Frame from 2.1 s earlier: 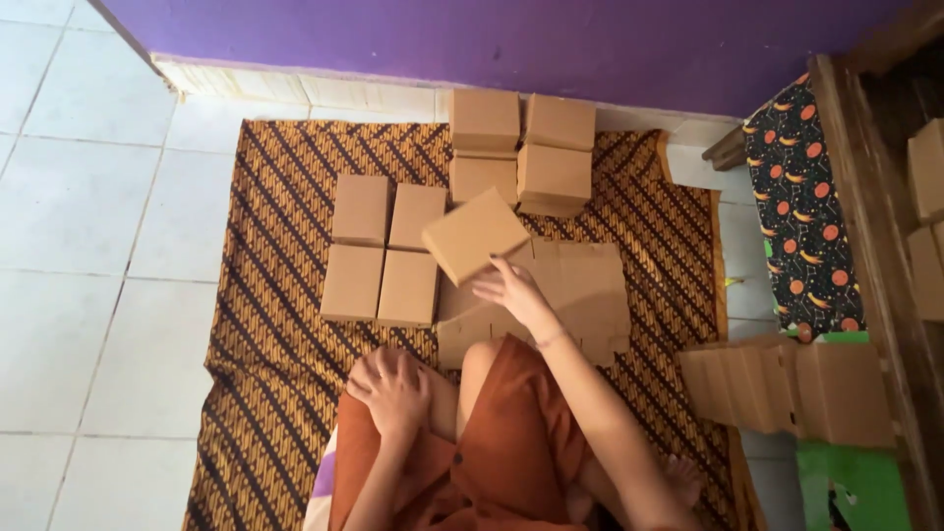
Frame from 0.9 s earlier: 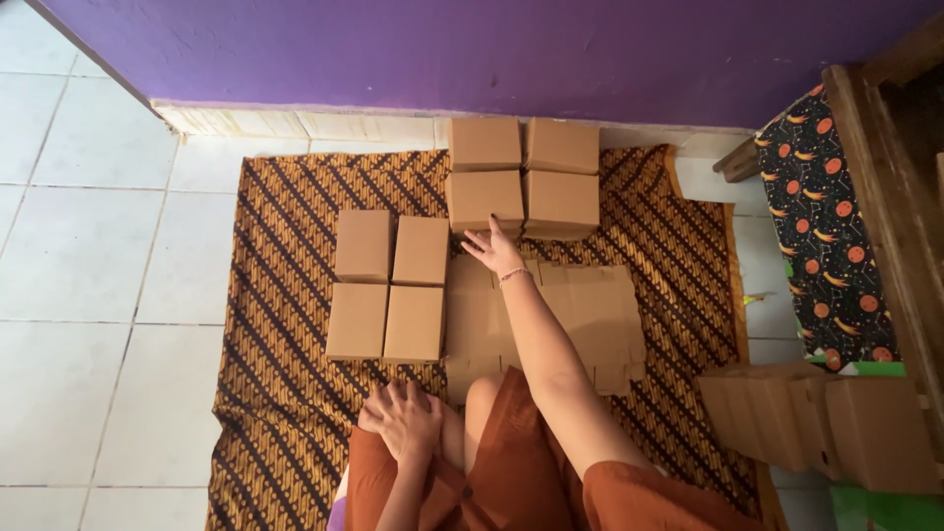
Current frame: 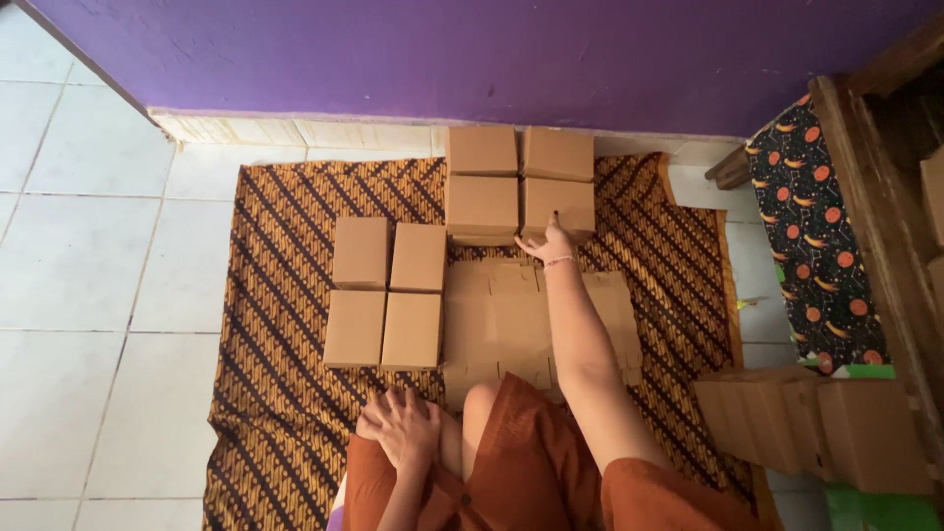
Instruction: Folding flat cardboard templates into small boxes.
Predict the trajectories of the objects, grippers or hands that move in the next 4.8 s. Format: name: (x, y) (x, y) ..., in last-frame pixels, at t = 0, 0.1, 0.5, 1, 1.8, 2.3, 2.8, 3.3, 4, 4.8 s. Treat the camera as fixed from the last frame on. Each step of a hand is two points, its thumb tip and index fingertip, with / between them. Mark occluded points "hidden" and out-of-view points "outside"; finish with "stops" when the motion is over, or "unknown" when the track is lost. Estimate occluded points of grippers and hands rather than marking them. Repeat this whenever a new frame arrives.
die-cut cardboard box template: (534, 324) (534, 324) (534, 324) (534, 324) (547, 337) (548, 336) (551, 336) (558, 351) (573, 394) outside
left hand: (429, 405)/(409, 393) (429, 405)/(409, 396) (430, 404)/(410, 393) (430, 405)/(409, 391) (427, 413)/(412, 401) (427, 414)/(414, 405) (428, 414)/(413, 403) (426, 415)/(414, 406) (427, 422)/(416, 406) (444, 437)/(441, 404)
right hand: (553, 212)/(547, 221) (554, 211)/(550, 223) (547, 217)/(545, 230) (588, 280)/(588, 273) (621, 347)/(644, 352) (632, 350)/(643, 358) (638, 355)/(647, 355) (647, 365)/(649, 361) (647, 347)/(648, 349) (683, 398)/(679, 403)

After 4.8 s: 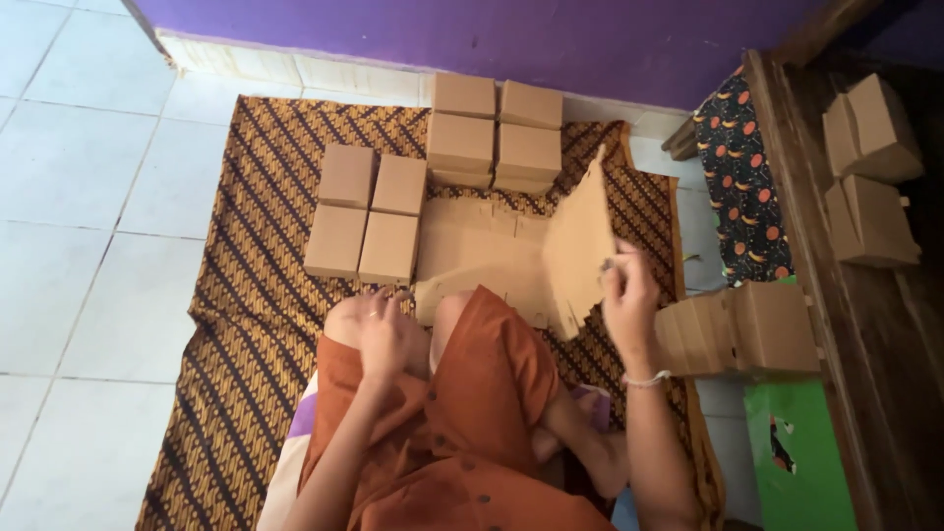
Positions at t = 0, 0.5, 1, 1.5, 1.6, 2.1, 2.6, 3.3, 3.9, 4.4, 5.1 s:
die-cut cardboard box template: (575, 254) (500, 331) (487, 338) (504, 337) (501, 336) (491, 319) (494, 301) (497, 292) stops
left hand: (408, 327)/(406, 296) (444, 303)/(413, 272) (425, 325)/(431, 289) (442, 314)/(472, 303) (437, 313)/(452, 281) (459, 306)/(459, 304) (494, 323)/(488, 316) stops
right hand: (611, 262)/(608, 266) (457, 368)/(457, 371) (506, 321)/(491, 300) (511, 295)/(507, 290) (520, 289)/(515, 287) (528, 305)/(520, 319) (549, 297)/(534, 311) (530, 312)/(533, 312) (526, 312)/(529, 316) (524, 316)/(524, 318) (525, 315)/(522, 321)

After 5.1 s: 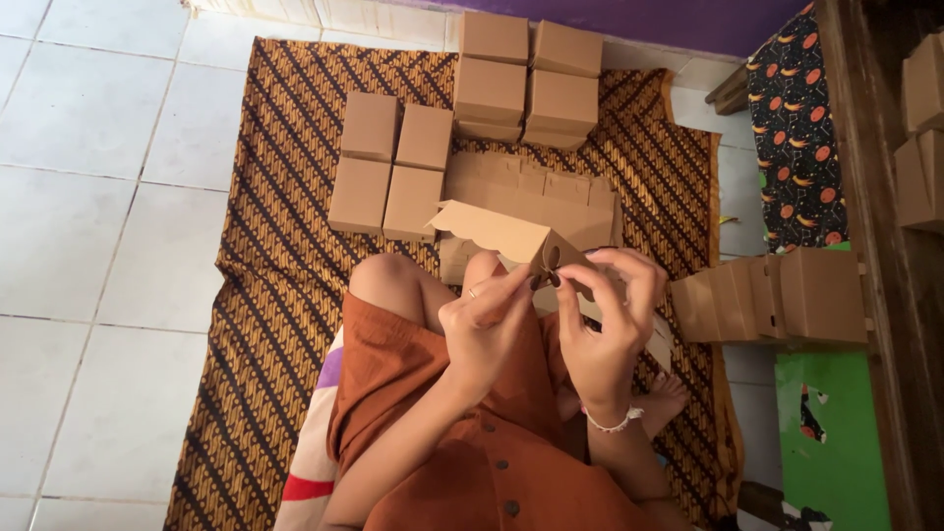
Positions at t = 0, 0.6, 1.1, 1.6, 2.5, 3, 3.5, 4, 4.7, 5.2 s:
die-cut cardboard box template: (528, 245) (522, 244) (521, 243) (532, 247) (511, 239) (509, 263) (537, 283) (510, 267) (538, 284) (516, 264)
left hand: (529, 284)/(528, 268) (538, 291)/(529, 266) (520, 274)/(504, 251) (517, 285)/(513, 264) (462, 241)/(478, 218) (452, 231)/(464, 230) (500, 288)/(492, 271) (540, 327)/(537, 315) (536, 312)/(542, 328) (540, 304)/(547, 313)
right hand: (560, 270)/(558, 275) (548, 262)/(548, 264) (526, 289)/(517, 280) (524, 330)/(551, 293) (538, 299)/(551, 278) (573, 313)/(548, 302) (638, 279)/(594, 266) (517, 293)/(542, 281) (560, 274)/(571, 278) (555, 289)/(557, 300)

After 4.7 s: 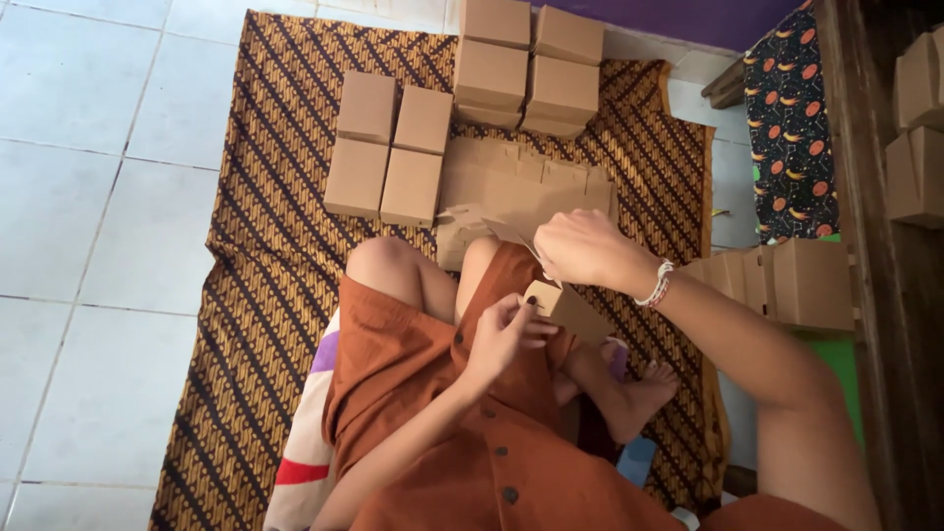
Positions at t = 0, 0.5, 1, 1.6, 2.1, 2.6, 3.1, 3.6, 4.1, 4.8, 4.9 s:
die-cut cardboard box template: (534, 273) (513, 253) (512, 254) (507, 251) (506, 254) (502, 249) (495, 240) (501, 249) (481, 227) (465, 218) (464, 221)
left hand: (532, 301)/(537, 317) (535, 293)/(542, 302) (533, 290)/(544, 300) (528, 285)/(539, 295) (524, 282)/(534, 291) (518, 276)/(529, 284) (502, 263)/(523, 272) (481, 246)/(484, 258) (402, 223)/(402, 241) (382, 241)/(401, 214) (450, 269)/(435, 255)
right hand: (557, 263)/(568, 268) (552, 277)/(553, 289) (556, 280)/(555, 287) (539, 265)/(545, 266) (531, 262)/(541, 265) (530, 262)/(546, 268) (511, 278)/(513, 276) (534, 233)/(513, 222) (559, 253)/(546, 213) (567, 203)/(569, 213) (571, 204)/(574, 216)

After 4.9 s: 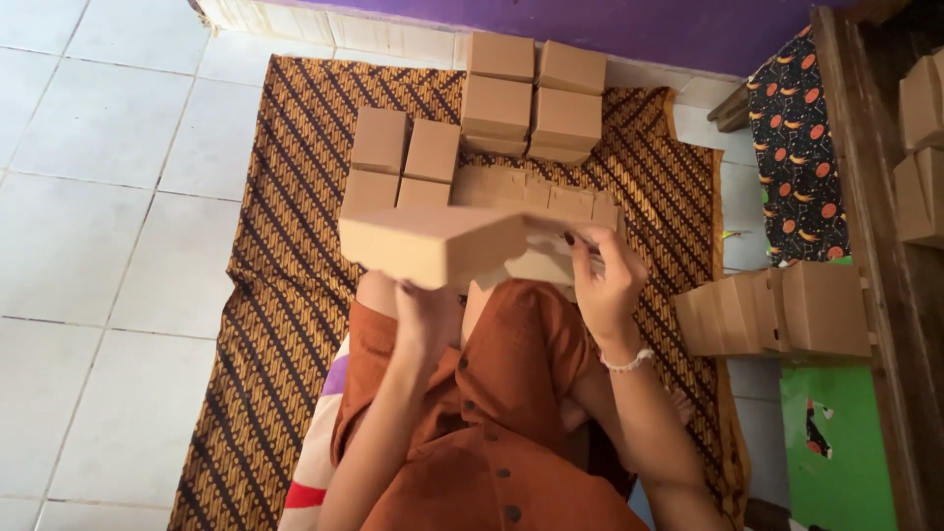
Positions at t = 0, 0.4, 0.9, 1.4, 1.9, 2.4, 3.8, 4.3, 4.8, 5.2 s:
die-cut cardboard box template: (469, 243) (464, 271) (464, 262) (466, 255) (471, 256) (480, 267) (484, 294) (480, 291) (482, 286) (478, 296)
left hand: (457, 290)/(442, 276) (516, 259)/(504, 272) (509, 271)/(487, 263) (497, 275)/(472, 260) (516, 283)/(472, 260) (534, 292)/(494, 271) (534, 321)/(534, 301) (523, 322)/(531, 295) (534, 309)/(529, 306) (535, 318)/(526, 304)
right hand: (572, 227)/(575, 239) (546, 259)/(549, 269) (552, 271)/(554, 274) (582, 268)/(585, 270) (589, 261)/(591, 259) (569, 277)/(576, 287) (554, 284)/(559, 296) (542, 290)/(548, 293) stops

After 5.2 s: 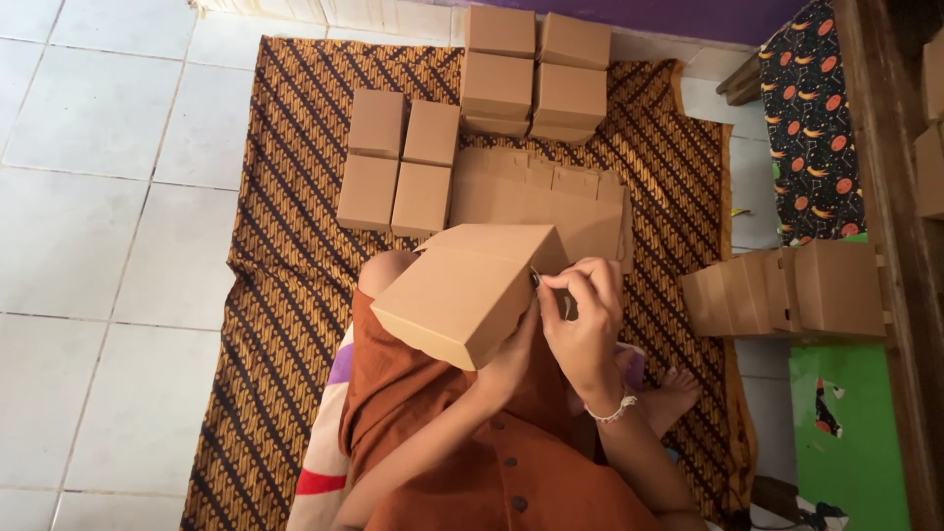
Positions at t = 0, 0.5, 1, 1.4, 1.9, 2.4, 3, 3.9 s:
die-cut cardboard box template: (475, 286) (482, 280) (466, 246) (490, 262) (551, 291) (550, 303) (562, 298) (558, 309)
left hand: (534, 306)/(525, 293) (533, 316)/(532, 295) (515, 287)/(490, 274) (546, 324)/(510, 296) (560, 352)/(558, 349) (544, 353)/(539, 353) (551, 296)/(559, 278) (561, 297)/(562, 296)
right hand: (540, 276)/(544, 287) (544, 277)/(544, 280) (526, 298)/(517, 296) (610, 297)/(607, 281) (659, 264)/(640, 198) (609, 266)/(602, 255) (597, 256)/(600, 267) (586, 276)/(585, 283)

